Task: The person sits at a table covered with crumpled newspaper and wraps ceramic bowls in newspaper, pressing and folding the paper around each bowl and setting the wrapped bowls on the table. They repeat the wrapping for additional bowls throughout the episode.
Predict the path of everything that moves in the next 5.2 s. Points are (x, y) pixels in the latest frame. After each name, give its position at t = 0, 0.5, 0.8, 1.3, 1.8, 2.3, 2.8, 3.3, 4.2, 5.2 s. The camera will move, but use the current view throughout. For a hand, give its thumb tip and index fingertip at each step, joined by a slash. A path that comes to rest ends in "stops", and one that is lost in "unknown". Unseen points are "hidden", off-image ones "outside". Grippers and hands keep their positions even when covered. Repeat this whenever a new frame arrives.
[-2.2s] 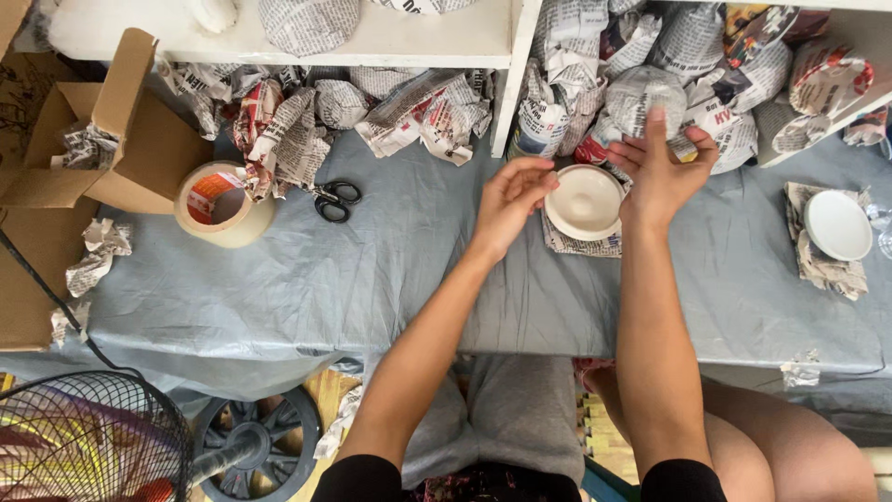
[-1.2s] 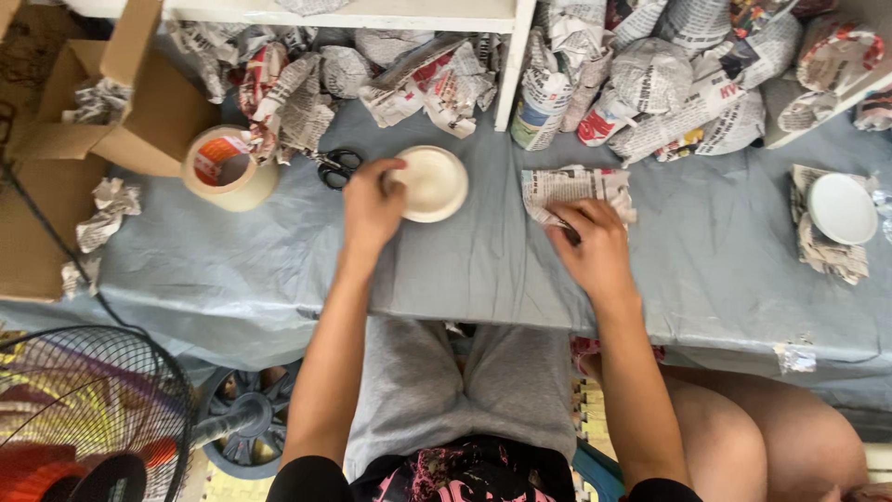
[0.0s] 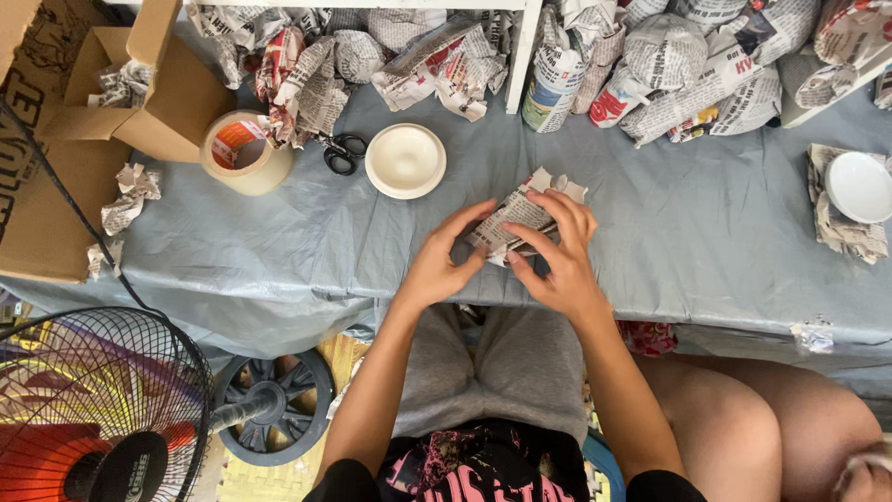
small white ceramic bowl: (406, 160) (406, 160) (406, 160) (406, 160) (406, 160) (406, 160) (406, 160) (406, 160) (406, 160) (487, 246)
newspaper sheet with a green stripe: (524, 219) (528, 220) (531, 223) (502, 210) (475, 206) (502, 192) (548, 211) (546, 204) (519, 253) (495, 240)
left hand: (480, 253)/(492, 204) (483, 268)/(502, 228) (486, 264)/(500, 235) (460, 217)/(463, 211) (440, 218)/(434, 185) (439, 214)/(430, 173) (453, 220)/(454, 189) (479, 247)/(455, 214) (461, 351)/(461, 279) (422, 333)/(418, 251)
right hand: (510, 255)/(507, 229) (511, 249)/(516, 214) (515, 256)/(532, 204) (518, 276)/(516, 240) (513, 249)/(540, 203) (542, 228)/(569, 186) (490, 295)/(465, 267) (523, 246)/(503, 228) (438, 167)/(414, 129) (507, 227)/(507, 229)

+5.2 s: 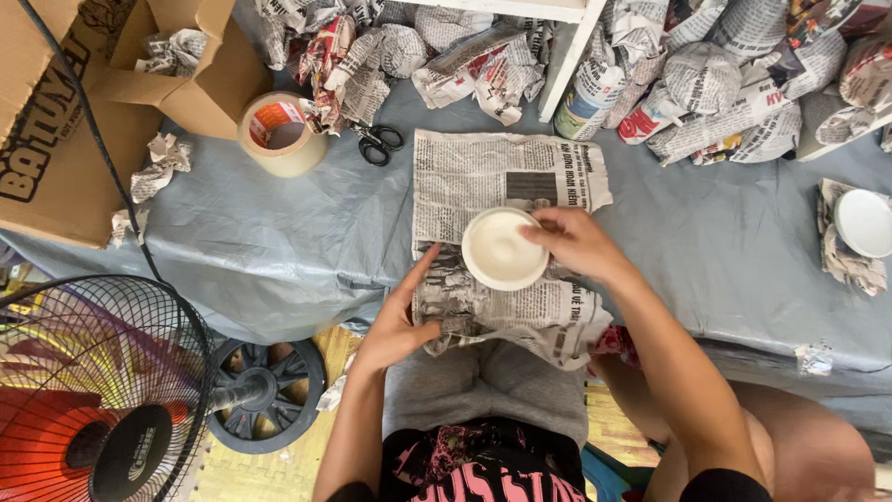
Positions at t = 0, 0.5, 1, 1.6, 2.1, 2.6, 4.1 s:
newspaper sheet with a green stripe: (510, 244) (505, 243) (507, 250) (520, 234) (520, 226) (515, 211) (502, 209)
left hand: (434, 329)/(437, 247) (426, 346)/(400, 281) (425, 323)/(438, 317) (517, 324)/(512, 263) (511, 296)/(519, 256) (511, 272)/(512, 262) (450, 296)/(430, 262)
right hand: (522, 233)/(522, 234) (518, 240)/(515, 226) (526, 232)/(520, 224) (535, 229)/(521, 218) (589, 238)/(580, 223) (537, 339)/(548, 316) (523, 256)/(540, 238)

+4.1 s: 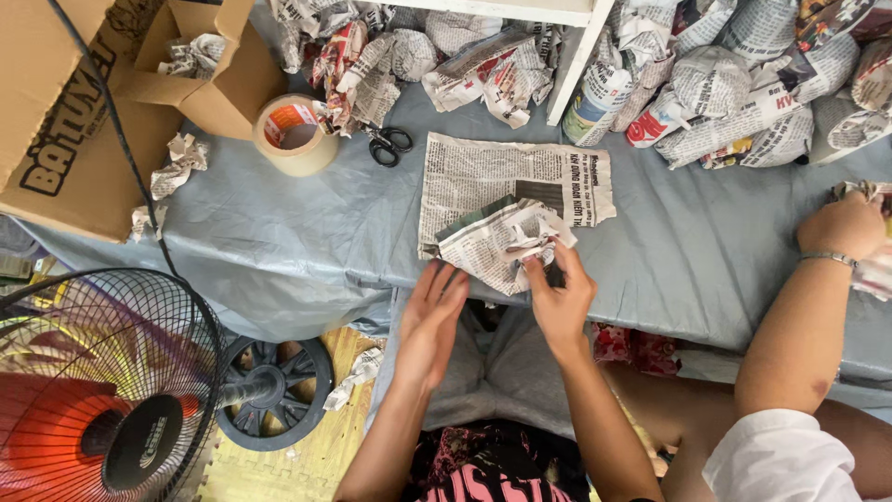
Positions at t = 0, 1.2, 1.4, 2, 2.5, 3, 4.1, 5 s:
newspaper sheet with a green stripe: (510, 212) (526, 208) (527, 213) (520, 218) (507, 231) (513, 249) (502, 285) (521, 306)
left hand: (456, 297)/(437, 263) (482, 273)/(481, 251) (483, 275)/(471, 252) (475, 246)/(466, 216) (481, 276)/(499, 239) (485, 259)/(506, 240) (451, 233)/(485, 234) (474, 258)/(493, 272)
right hand: (531, 259)/(547, 241) (496, 279)/(501, 245) (493, 294)/(495, 249) (502, 298)/(486, 267) (498, 303)/(497, 297) (498, 311)/(496, 294) (509, 334)/(521, 329) (519, 322)/(541, 298)

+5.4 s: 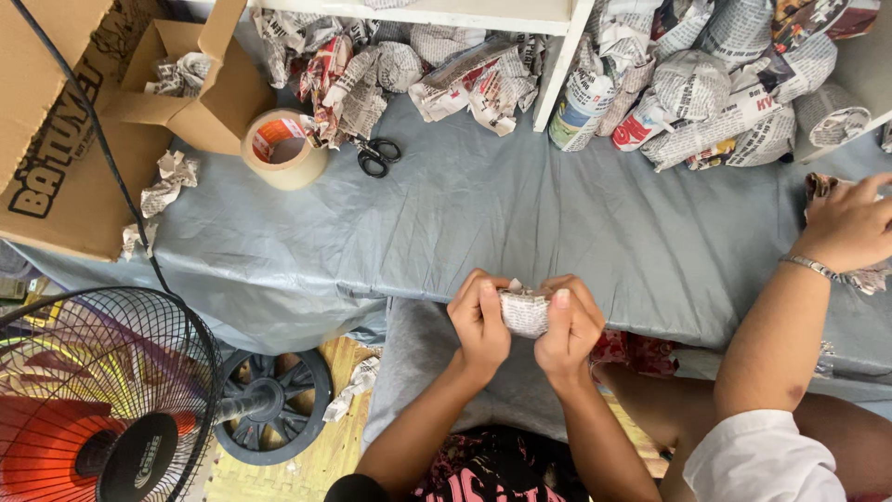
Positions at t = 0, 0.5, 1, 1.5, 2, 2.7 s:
newspaper sheet with a green stripe: (524, 310) (527, 292) (581, 200) (701, 98) (694, 104) (699, 108)
left hand: (487, 280)/(505, 291) (516, 235)/(505, 269) (591, 203)/(578, 182) (603, 158)/(604, 136) (604, 172)/(604, 169) (583, 165)/(584, 160)
right hand: (562, 288)/(543, 297) (546, 275)/(546, 288) (646, 177)/(599, 183) (740, 111)/(713, 115) (727, 117)/(674, 152) (723, 131)/(681, 144)

